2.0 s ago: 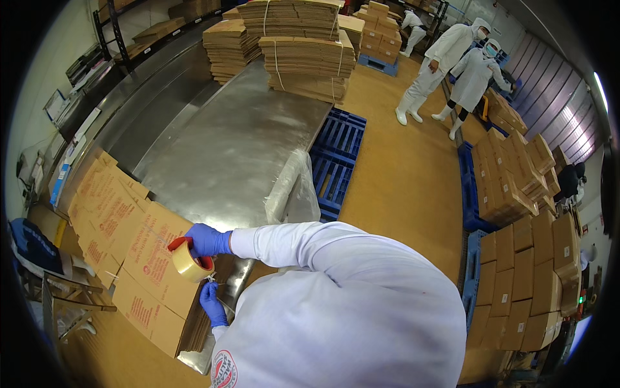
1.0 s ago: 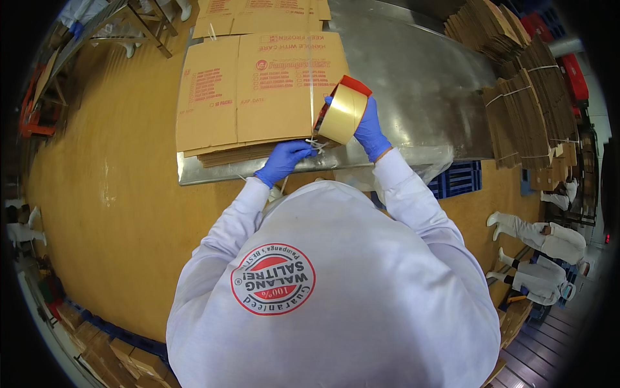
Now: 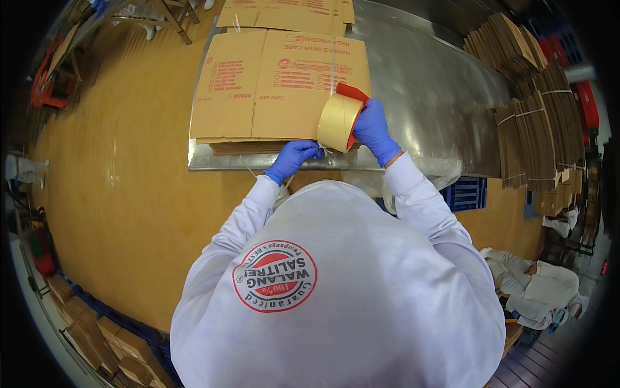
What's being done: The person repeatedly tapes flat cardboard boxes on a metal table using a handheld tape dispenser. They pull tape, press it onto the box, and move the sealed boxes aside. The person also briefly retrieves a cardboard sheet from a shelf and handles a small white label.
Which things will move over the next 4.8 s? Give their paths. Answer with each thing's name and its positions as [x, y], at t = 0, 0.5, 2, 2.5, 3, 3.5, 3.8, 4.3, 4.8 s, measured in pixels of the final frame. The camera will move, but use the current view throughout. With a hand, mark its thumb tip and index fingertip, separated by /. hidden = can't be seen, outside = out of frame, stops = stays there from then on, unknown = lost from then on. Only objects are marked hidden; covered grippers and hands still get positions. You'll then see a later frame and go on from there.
red tape dispenser with tape roll: [341, 119] [344, 112] [330, 103] [338, 98] stops
white plastic tying string: [323, 147] [322, 147] [313, 176] [272, 318] outside outside outside outside outside
left hand: [317, 150]/[321, 152] [315, 151]/[321, 153] [307, 193]/[316, 194] [263, 358]/[263, 350] outside outside outside [245, 385]/[240, 384] outside
right hand: [353, 111]/[341, 94] [349, 102]/[347, 100] [325, 118]/[317, 89] [297, 278]/[291, 267] [237, 384]/[233, 377] outside unknown

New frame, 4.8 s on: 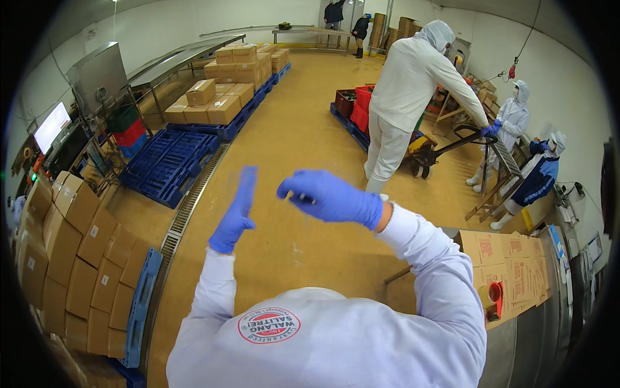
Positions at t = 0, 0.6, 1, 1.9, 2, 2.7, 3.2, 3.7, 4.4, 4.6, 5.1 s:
white plastic tying string: [336, 157] [391, 200] [378, 201] [397, 246] [396, 250] [379, 253] [388, 263] [379, 248] [379, 253] [380, 250] [386, 246]
left hand: [253, 222]/[253, 176] [348, 205]/[350, 217] [334, 170]/[328, 164] [406, 227]/[403, 220] [398, 226]/[395, 220] [374, 238]/[372, 223] [389, 264]/[381, 270] [366, 228]/[376, 233] [375, 242]/[377, 240] [382, 242]/[386, 242] [387, 268]/[385, 256]
right hand: [297, 197]/[286, 193] [440, 179]/[440, 173] [426, 227]/[426, 218] [391, 262]/[383, 260] [393, 261]/[385, 265] [390, 264]/[388, 265] [390, 266]/[387, 264] [394, 252]/[392, 250] [391, 248]/[385, 257] [397, 244]/[393, 253] [391, 248]/[383, 246]

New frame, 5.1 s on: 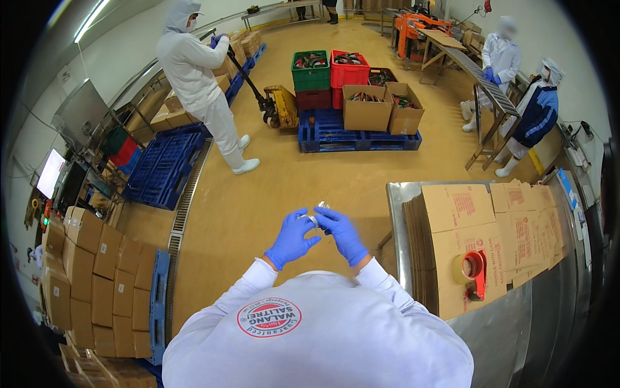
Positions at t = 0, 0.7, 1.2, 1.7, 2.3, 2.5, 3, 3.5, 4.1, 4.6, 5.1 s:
white plastic tying string: [317, 214] [325, 226] [312, 232] [299, 219] [305, 226] [304, 227] [274, 225] [240, 188] [374, 339] [381, 383] hidden
left hand: [321, 239]/[319, 226] [325, 256]/[324, 237] [308, 237]/[305, 228] [289, 222]/[295, 216] [293, 223]/[297, 222] [293, 225]/[296, 224] [267, 217]/[274, 217] [227, 174]/[231, 171] [264, 270]/[266, 257] [323, 259]/[329, 248] [270, 257]/[269, 253]
right hand: [320, 216]/[315, 215] [325, 230]/[325, 222] [317, 235]/[319, 222] [323, 223]/[326, 215] [322, 225]/[318, 219] [318, 226]/[319, 211] [283, 236]/[281, 227] [259, 207]/[262, 208] [350, 351]/[349, 352] [368, 384]/[363, 384] [396, 368]/[388, 370]

